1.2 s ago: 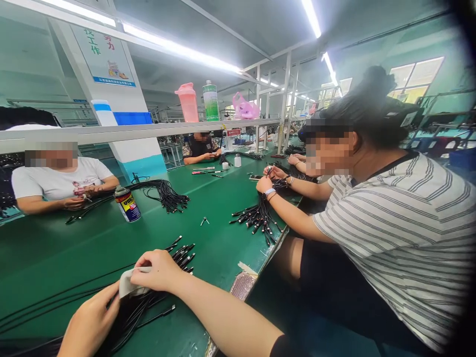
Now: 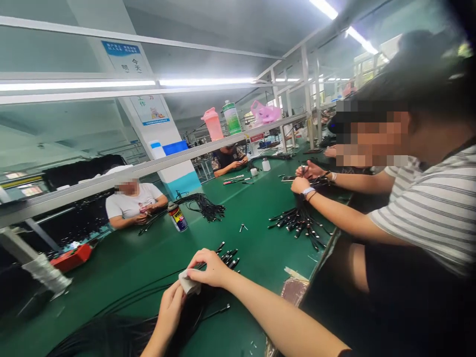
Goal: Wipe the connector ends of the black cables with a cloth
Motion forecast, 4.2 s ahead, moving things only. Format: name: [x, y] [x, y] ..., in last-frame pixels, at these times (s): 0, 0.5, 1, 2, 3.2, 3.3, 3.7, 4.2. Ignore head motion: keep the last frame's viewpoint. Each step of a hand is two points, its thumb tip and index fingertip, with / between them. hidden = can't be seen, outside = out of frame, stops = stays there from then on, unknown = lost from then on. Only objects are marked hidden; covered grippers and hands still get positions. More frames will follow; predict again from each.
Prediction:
small white cloth: [189, 283] [198, 280] [195, 279] [196, 280] [193, 281] [192, 281] [194, 282] [190, 284]

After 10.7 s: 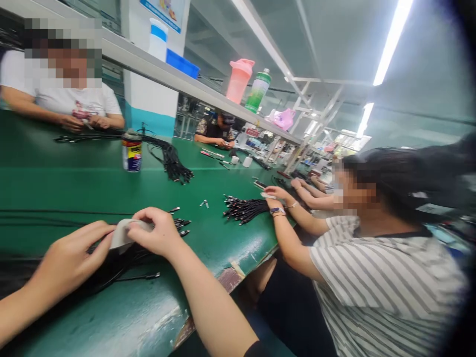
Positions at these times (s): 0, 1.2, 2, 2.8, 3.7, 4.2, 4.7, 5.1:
small white cloth: [125, 234] [165, 211] [178, 202] [135, 225] [112, 250] [114, 253] stops
black cable with connectors: hidden hidden hidden [95, 238] [90, 249] [91, 250] [100, 249] [98, 248]
right hand: [130, 229]/[131, 225] [170, 203]/[170, 206] [183, 197]/[182, 200] [132, 219]/[122, 217] [111, 236]/[111, 239] [112, 239]/[110, 241] [120, 242]/[120, 242] [118, 239]/[119, 242]

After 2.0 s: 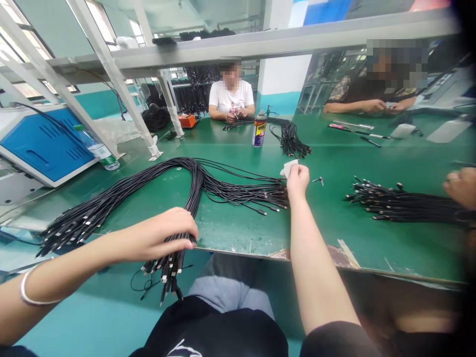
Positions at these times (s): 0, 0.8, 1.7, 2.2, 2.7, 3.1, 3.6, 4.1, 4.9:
small white cloth: [289, 169] [257, 172] [245, 183] [245, 185] [246, 187] [245, 188] [244, 189] [242, 187] [241, 185]
black cable with connectors: [190, 238] [239, 173] [236, 179] stops
left hand: [190, 243]/[193, 244] [244, 174]/[244, 181] [242, 179]/[246, 182] [242, 181]/[245, 182] [240, 184]/[242, 177] [239, 183]/[241, 179] [239, 182]/[240, 180] [239, 183]/[236, 186] [241, 177]/[237, 190]
right hand: [295, 164]/[293, 168] [257, 167]/[251, 166] [245, 175]/[245, 178] [245, 177]/[244, 179] [248, 181]/[248, 181] [247, 179]/[248, 181] [246, 179]/[247, 182] [246, 178]/[245, 181] [246, 179]/[244, 178]

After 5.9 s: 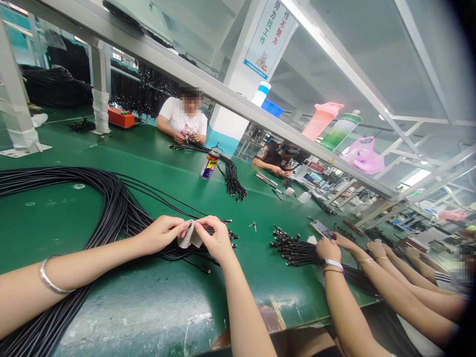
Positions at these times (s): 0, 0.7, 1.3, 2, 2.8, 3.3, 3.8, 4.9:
small white cloth: [190, 236] [194, 241] [192, 242] [190, 242] [191, 241] [192, 244] [222, 227] [227, 228]
left hand: [191, 225]/[180, 240] [191, 226]/[180, 240] [191, 227]/[178, 241] [190, 228]/[181, 242] [190, 229]/[185, 237] [193, 229]/[188, 236] [136, 288]/[132, 293] [138, 232]/[114, 251]
right hand: [196, 225]/[192, 227] [195, 229]/[194, 231] [195, 228]/[195, 231] [197, 228]/[197, 231] [194, 231]/[195, 231] [199, 228]/[198, 231] [231, 215]/[229, 217] [235, 217]/[233, 220]

